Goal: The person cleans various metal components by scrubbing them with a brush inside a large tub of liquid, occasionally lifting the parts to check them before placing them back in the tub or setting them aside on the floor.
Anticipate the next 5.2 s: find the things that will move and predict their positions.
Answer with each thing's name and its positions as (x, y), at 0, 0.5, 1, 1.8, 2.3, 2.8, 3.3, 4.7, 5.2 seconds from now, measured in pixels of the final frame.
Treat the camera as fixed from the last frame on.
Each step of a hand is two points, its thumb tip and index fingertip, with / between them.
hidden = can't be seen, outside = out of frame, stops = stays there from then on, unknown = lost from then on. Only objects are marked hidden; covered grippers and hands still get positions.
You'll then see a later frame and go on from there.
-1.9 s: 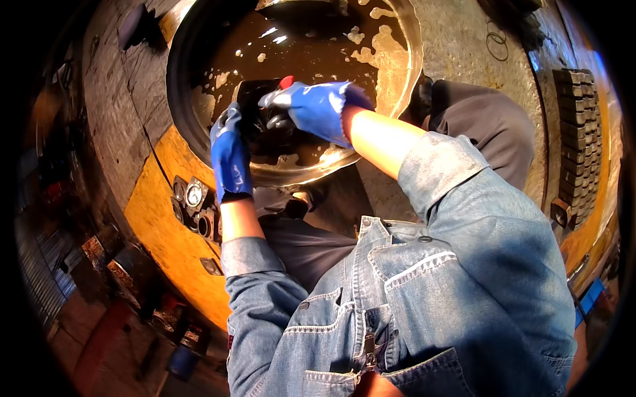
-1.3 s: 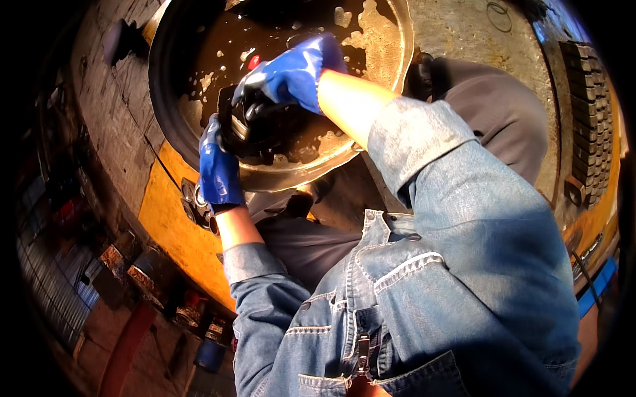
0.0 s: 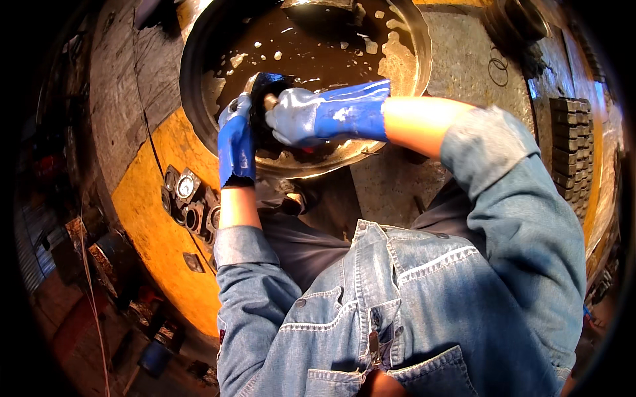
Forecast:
brush with red-tipped black handle: (278, 109) (274, 113) (283, 101) (299, 120) (270, 122) (296, 92) (267, 116) (307, 94) (303, 81)
square metal housing with round bore: (264, 109) (269, 110) (264, 112) (270, 106) (274, 107) (273, 109) (270, 107) (282, 92) (288, 94)
left hand: (244, 96)/(257, 97) (244, 96)/(257, 96) (235, 100)/(248, 101) (250, 94)/(261, 92) (251, 96)/(261, 94) (250, 95)/(260, 99) (249, 93)/(264, 94) (273, 85)/(267, 92) (276, 82)/(267, 93)
right hand: (284, 135)/(289, 126) (282, 121)/(277, 120) (285, 94)/(279, 98) (297, 123)/(302, 118) (292, 130)/(285, 120) (287, 103)/(283, 98) (290, 127)/(283, 119) (304, 96)/(312, 95) (288, 96)/(296, 97)

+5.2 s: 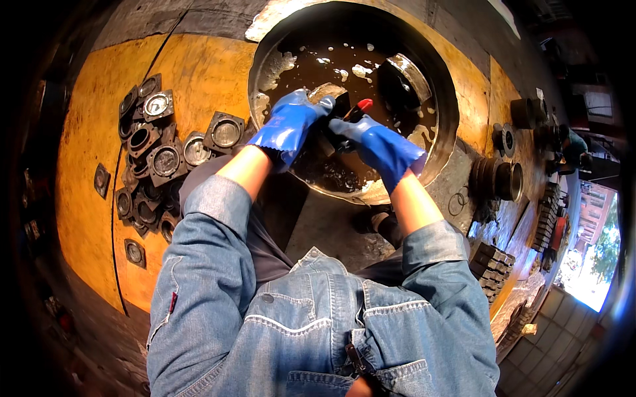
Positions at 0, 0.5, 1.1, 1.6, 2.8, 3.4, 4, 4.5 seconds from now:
brush with red-tipped black handle: (350, 116) (341, 125) (350, 115) (343, 120) (358, 151) (401, 119) (374, 130) (391, 126)
square metal housing with round bore: (328, 114) (326, 114) (327, 114) (330, 112) (324, 108) (345, 121) (344, 127) (330, 126)
left hand: (335, 100)/(310, 99) (331, 99)/(305, 98) (334, 100)/(309, 100) (335, 101)/(309, 103) (331, 111)/(305, 103) (327, 125)/(330, 106) (333, 139)/(335, 103) (324, 76)/(322, 77)
right hand: (334, 118)/(331, 121) (340, 118)/(341, 111) (330, 124)/(329, 128) (339, 117)/(338, 110) (342, 148)/(341, 150) (400, 120)/(388, 120) (367, 125)/(360, 134) (392, 121)/(386, 118)

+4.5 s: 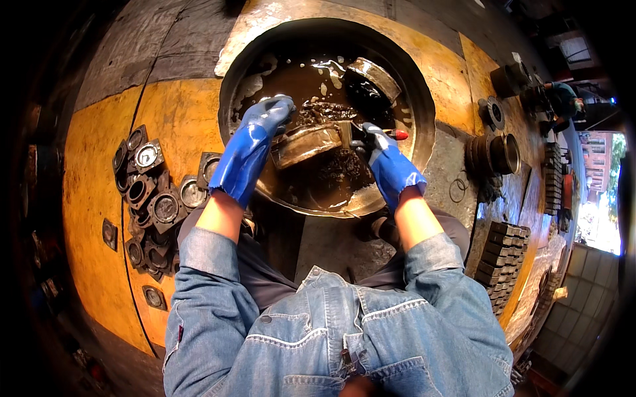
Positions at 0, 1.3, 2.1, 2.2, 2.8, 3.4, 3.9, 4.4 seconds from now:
brush with red-tipped black handle: (368, 133) (330, 104) (320, 111) (337, 120) (358, 115) (338, 123) (342, 112) (323, 126)
left hand: (289, 101)/(289, 101) (279, 78)/(298, 93) (306, 160)/(317, 158) (312, 162)/(326, 156) (314, 159)/(319, 157) (327, 157)/(310, 165) (315, 171)/(296, 163) (310, 169)/(300, 163)
right hand: (368, 128)/(361, 126) (343, 101)/(343, 107) (322, 106)/(323, 110) (332, 122)/(331, 123) (359, 107)/(346, 107) (329, 127)/(328, 134) (348, 109)/(334, 109) (319, 127)/(325, 128)

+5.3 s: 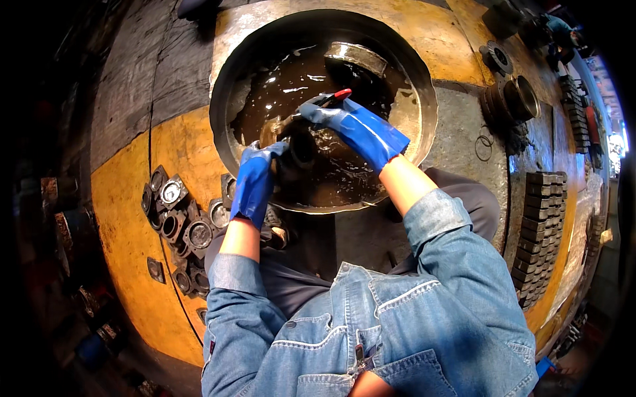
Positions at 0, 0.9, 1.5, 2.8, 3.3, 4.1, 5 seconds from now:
brush with red-tipped black handle: (310, 111) (310, 116) (312, 117) (340, 143) (311, 134) (307, 137) (279, 132)
left hand: (276, 147)/(286, 144) (267, 145)/(277, 143) (269, 147)/(280, 144) (261, 133)/(270, 137) (265, 132)/(277, 147) (269, 130)/(284, 143) (259, 137)/(262, 138)
right hand: (319, 122)/(328, 124) (295, 118)/(305, 118) (303, 126)/(315, 125) (333, 144)/(332, 141) (308, 148)/(314, 144) (310, 146)/(311, 145) (278, 147)/(272, 144)

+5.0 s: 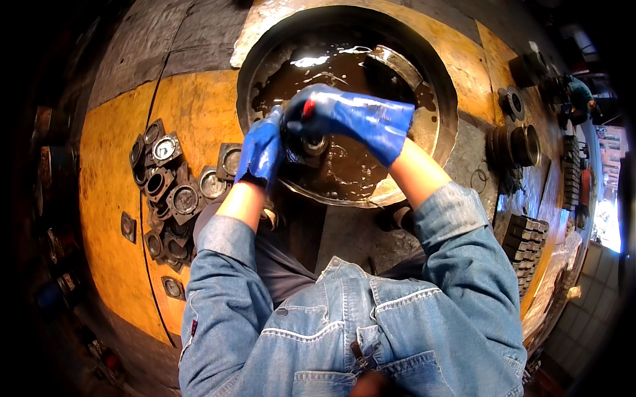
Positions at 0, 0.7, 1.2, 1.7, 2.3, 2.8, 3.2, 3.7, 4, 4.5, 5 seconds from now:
brush with red-tipped black handle: (303, 114) (354, 124) (312, 168) (307, 157) (367, 143) (314, 130) (330, 158) (330, 100) (329, 88) (347, 156) (363, 110)
square metal housing with round bore: (305, 141) (305, 132) (304, 130) (304, 124) (311, 130) (301, 131) stops
left hand: (282, 113)/(282, 115) (289, 115)/(289, 116) (274, 116)/(277, 108) (286, 114)/(283, 108) (280, 119)/(284, 106) (279, 113)/(284, 108) (275, 125)/(282, 106) (280, 117)/(280, 110) (273, 121)/(276, 121) (278, 109)/(284, 122) (281, 114)/(281, 121)
right hand: (298, 129)/(292, 124) (343, 115)/(348, 125) (306, 164)/(302, 158) (305, 147)/(299, 143) (349, 141)/(355, 142) (323, 130)/(304, 126) (330, 150)/(315, 147) (318, 106)/(316, 101) (330, 91)/(324, 89) (347, 144)/(342, 148) (354, 118)/(355, 111)

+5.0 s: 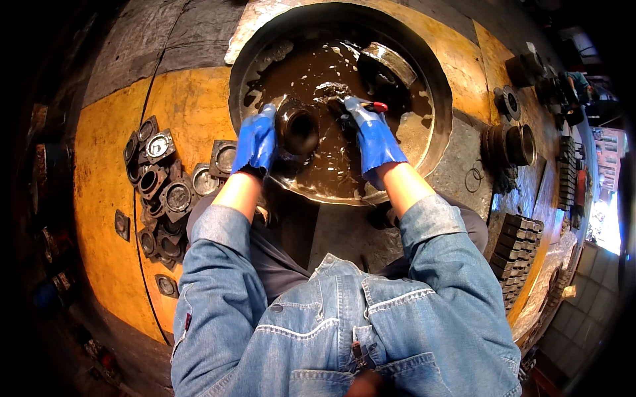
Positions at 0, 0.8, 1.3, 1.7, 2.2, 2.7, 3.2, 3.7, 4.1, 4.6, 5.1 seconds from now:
brush with red-tipped black handle: (356, 106) (326, 140) (336, 121) (328, 133) (365, 135) (383, 136) (344, 159) (330, 167) (362, 131) (367, 126) (379, 120)
square metal housing with round bore: (296, 128) (297, 126) (296, 127) (302, 129) (320, 128) (346, 137) (302, 144) (294, 151) (326, 140) (330, 137) (305, 134)
left hand: (273, 110)/(273, 117) (274, 107)/(279, 120) (277, 105)/(286, 114) (295, 104)/(295, 123) (335, 111)/(324, 110) (362, 143)/(344, 107) (308, 166)/(302, 123) (277, 167)/(281, 139) (320, 158)/(309, 125) (331, 153)/(318, 128) (303, 154)/(284, 127)
right hand: (347, 115)/(348, 108) (317, 133)/(303, 123) (338, 116)/(330, 121) (322, 134)/(323, 130) (358, 130)/(352, 132) (380, 130)/(377, 129) (345, 146)/(343, 137) (330, 158)/(319, 146) (353, 124)/(349, 129) (358, 119)/(353, 122) (370, 117)/(364, 124)

